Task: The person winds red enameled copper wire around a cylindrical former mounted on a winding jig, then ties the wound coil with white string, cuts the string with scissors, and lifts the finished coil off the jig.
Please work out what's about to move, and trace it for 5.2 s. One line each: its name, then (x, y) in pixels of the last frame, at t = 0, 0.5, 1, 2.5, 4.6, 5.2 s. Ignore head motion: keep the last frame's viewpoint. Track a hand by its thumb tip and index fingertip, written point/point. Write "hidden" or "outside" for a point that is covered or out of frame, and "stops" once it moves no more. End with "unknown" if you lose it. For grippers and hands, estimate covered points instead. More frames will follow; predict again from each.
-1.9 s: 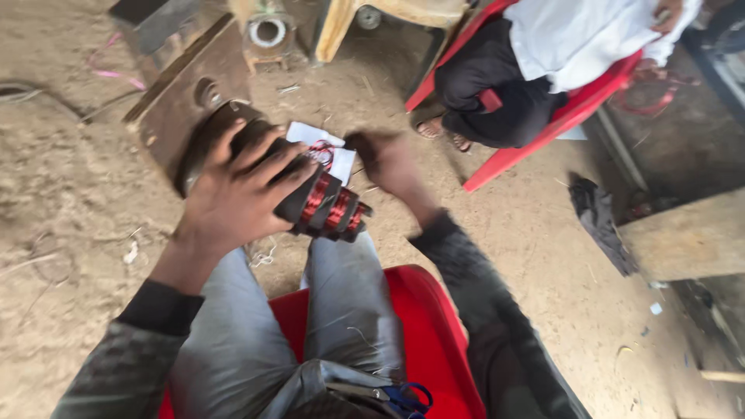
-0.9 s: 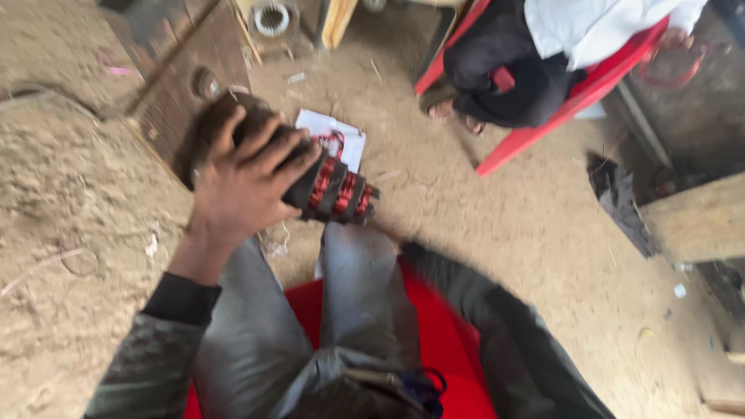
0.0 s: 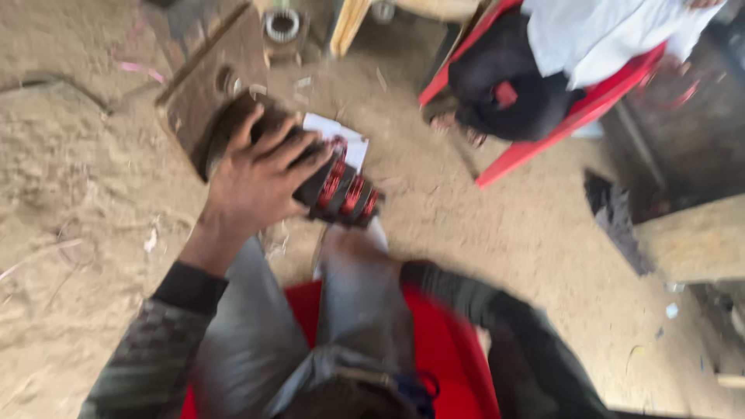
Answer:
winding jig with stepped formers and metal rail: (247, 130) (241, 123) (246, 129) (254, 135) (261, 103) (260, 124)
small black wire-gripping pad: hidden (296, 294) (295, 281) (372, 138) hidden hidden
left hand: (311, 203)/(328, 150) (313, 204)/(327, 149) (314, 199)/(329, 147) (316, 203)/(334, 154) (331, 147)/(331, 114) (323, 188)/(333, 142)
right hand: (328, 232)/(336, 234) (321, 276)/(318, 274) (325, 260)/(321, 258) (363, 186)/(370, 178) (285, 175)/(289, 176) (371, 145)/(372, 145)

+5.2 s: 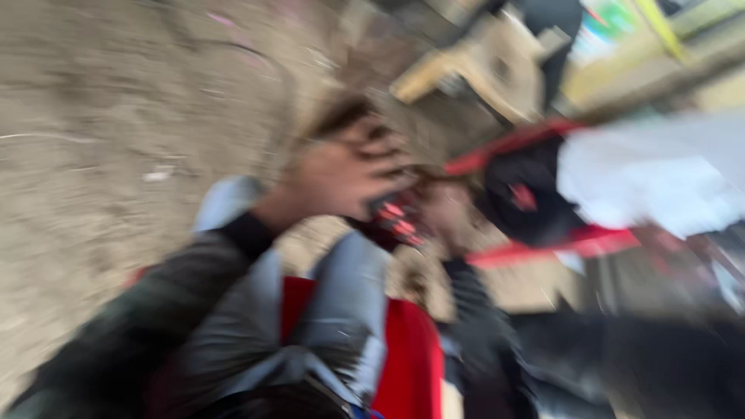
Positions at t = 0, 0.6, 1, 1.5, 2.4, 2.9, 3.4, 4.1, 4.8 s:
winding jig with stepped formers and metal rail: (343, 128) (349, 133) (337, 132) (337, 131) (335, 140) (344, 151) (300, 161) (316, 238) (308, 222)
red copper wire coil: (396, 221) (402, 219) (405, 208) (400, 212) (409, 201) (411, 226) (397, 236) (325, 225) (313, 229)
small black wire-gripping pad: hidden hidden (326, 265) (352, 275) (441, 267) (286, 327) stops
left hand: (368, 210)/(400, 174) (376, 220)/(403, 176) (365, 210)/(403, 163) (365, 233)/(422, 186) (386, 222)/(410, 169) (380, 236)/(401, 193) (366, 261)/(384, 210) (316, 255)/(324, 189) (294, 275)/(297, 202)
right hand: (419, 193)/(419, 193) (390, 196)/(392, 201) (328, 265)/(332, 265) (357, 280)/(358, 276) (428, 293)/(419, 277) (299, 284)/(305, 266) (317, 233)/(321, 193) (326, 262)/(363, 204) (349, 267)/(356, 219)

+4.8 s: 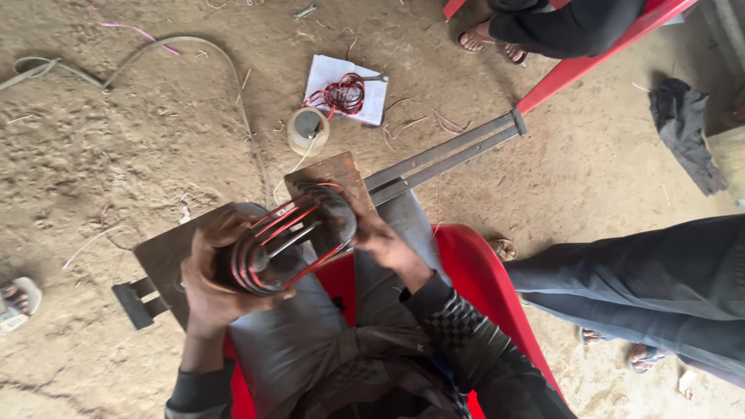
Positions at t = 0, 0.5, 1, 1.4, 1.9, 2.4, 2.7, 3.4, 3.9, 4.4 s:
winding jig with stepped formers and metal rail: (274, 233) (267, 244) (277, 235) (270, 231) (277, 227) (266, 221) (269, 223) (269, 217) (268, 213) (259, 212)
red copper wire coil: (283, 236) (272, 240) (263, 228) (253, 234) (254, 227) (267, 243) (298, 253) (298, 240) (298, 231) (281, 241)
white string: (283, 184) (283, 184) (283, 184) (283, 184) (283, 184) (283, 184) (283, 184) (283, 184) (278, 181) (249, 132)
left hand: (289, 299)/(242, 229) (272, 294)/(227, 225) (269, 273)/(221, 204) (258, 284)/(226, 213) (257, 277)/(228, 217) (273, 282)/(235, 219) (258, 282)/(253, 243) unknown
right hand: (347, 246)/(332, 184) (372, 145)/(340, 155) (320, 172)/(330, 166) (342, 184)/(331, 188) (399, 252)/(397, 235) (331, 139)/(322, 134) (291, 153)/(284, 159) (297, 178)/(304, 175) (273, 170)/(278, 167) (258, 124)/(254, 110)

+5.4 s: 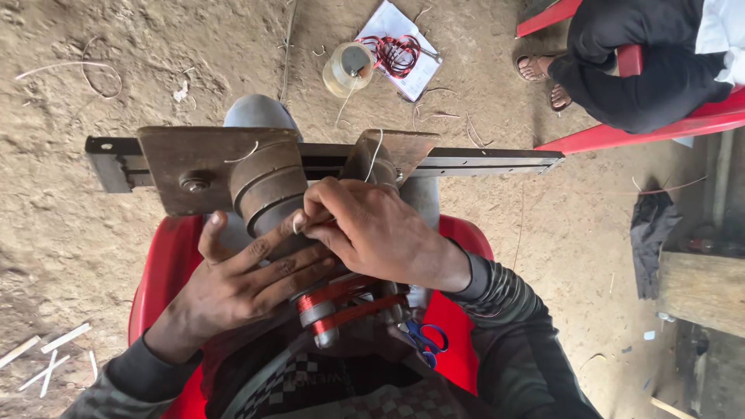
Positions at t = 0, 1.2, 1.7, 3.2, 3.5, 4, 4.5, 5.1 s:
red copper wire coil: (349, 303) (350, 262) (347, 261) (327, 278) (322, 285) (376, 279) stops
white string: (372, 161) (367, 156) (326, 186) (414, 176) (411, 187) (410, 185) (416, 191) (409, 195)
left hand: (297, 283)/(326, 266) (286, 272)/(326, 259) (292, 276)/(327, 257) (286, 297)/(316, 280) (281, 305)/(317, 281) (309, 312)/(342, 285) (320, 281)/(327, 263) (310, 254)/(312, 237)
right hand: (314, 230)/(317, 207) (457, 361)/(433, 349) (349, 222)/(344, 197) (369, 244)/(362, 228) (348, 269)/(352, 272) (347, 272)/(345, 273) (356, 271)/(355, 265) (345, 287)/(339, 275)

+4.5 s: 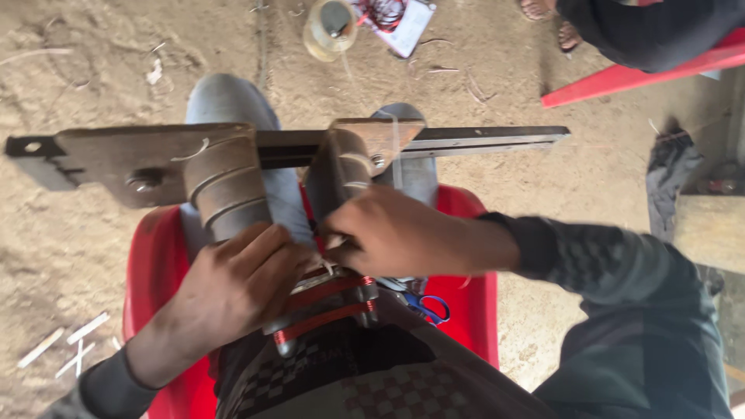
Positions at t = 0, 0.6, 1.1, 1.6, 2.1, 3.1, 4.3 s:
white string: (396, 169) (389, 174) (394, 176) (393, 192) (381, 198) (358, 201) (369, 199)
left hand: (300, 273)/(304, 256) (283, 249)/(282, 231) (304, 297)/(308, 281) (306, 295)/(316, 274) (307, 277)/(329, 234) (328, 272)/(331, 241) (330, 305)/(309, 269)
right hand: (338, 259)/(338, 251) (328, 276)/(322, 264) (327, 263)/(315, 262) (330, 286)/(325, 269) (335, 305)/(308, 281) (343, 298)/(337, 294) (335, 271)/(330, 274)

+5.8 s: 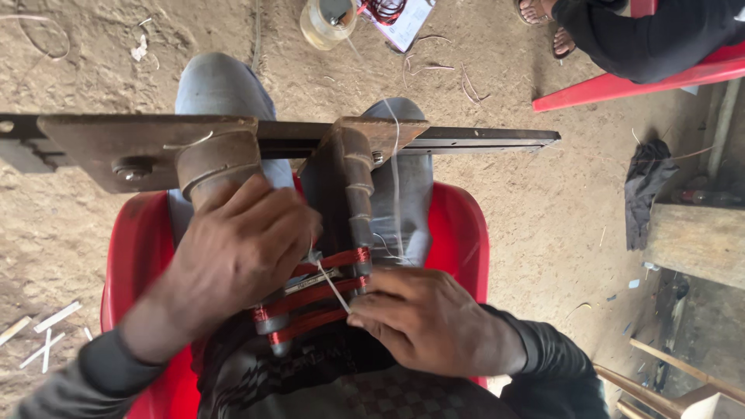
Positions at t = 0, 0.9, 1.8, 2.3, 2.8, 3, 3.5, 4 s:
white string: (367, 256) (372, 226) (378, 208) (363, 233) (346, 252) (339, 249) (340, 229) (377, 173)
left hand: (302, 239)/(302, 234) (332, 279)/(346, 262) (306, 297)/(306, 270) (314, 294)/(316, 273) (310, 294)/(305, 277) (308, 293)/(306, 275) (317, 293)/(322, 265) (304, 295)/(303, 275)
right hand: (348, 324)/(349, 313) (330, 336)/(355, 312) (328, 248)/(334, 240) (362, 295)/(359, 278) (332, 283)/(315, 223) (335, 266)/(317, 237) (342, 219)/(333, 211) (320, 248)/(284, 227)

